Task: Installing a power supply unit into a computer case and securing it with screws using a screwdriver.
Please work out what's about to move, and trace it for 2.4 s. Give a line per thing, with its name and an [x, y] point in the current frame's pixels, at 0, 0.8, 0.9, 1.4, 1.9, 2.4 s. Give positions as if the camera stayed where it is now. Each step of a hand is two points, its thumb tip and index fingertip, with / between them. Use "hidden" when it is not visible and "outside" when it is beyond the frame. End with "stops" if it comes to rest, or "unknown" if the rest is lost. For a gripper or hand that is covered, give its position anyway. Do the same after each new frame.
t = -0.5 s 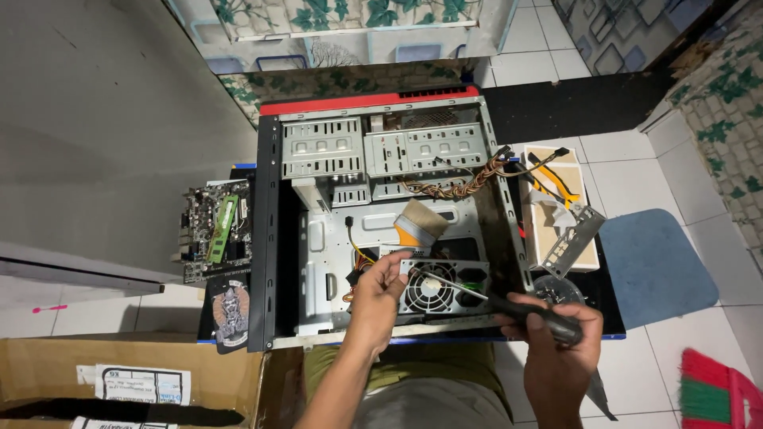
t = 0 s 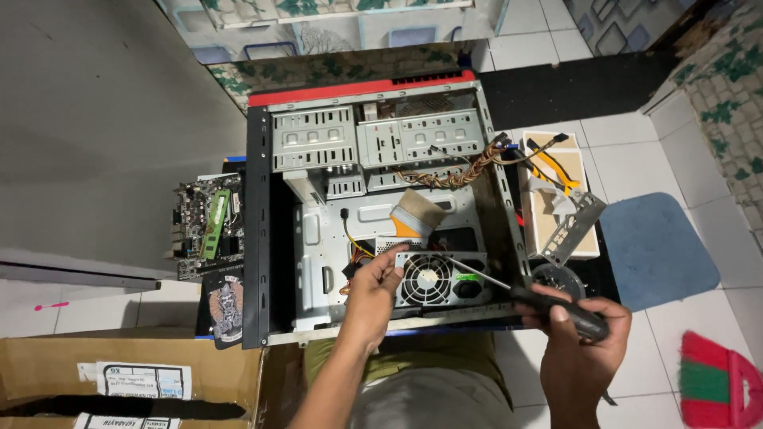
black-handled screwdriver: [536, 299] [490, 300] [488, 300] [447, 320] [447, 302] [439, 304]
left hand: [400, 271]/[405, 243] [399, 270]/[406, 246] [398, 272]/[405, 245] [395, 266]/[402, 250] [394, 269]/[403, 255] [393, 266]/[399, 259]
right hand: [556, 310]/[585, 311] [507, 312]/[537, 306] [503, 314]/[534, 307] [440, 355]/[462, 362] [447, 335]/[462, 306] [472, 351]/[465, 309]

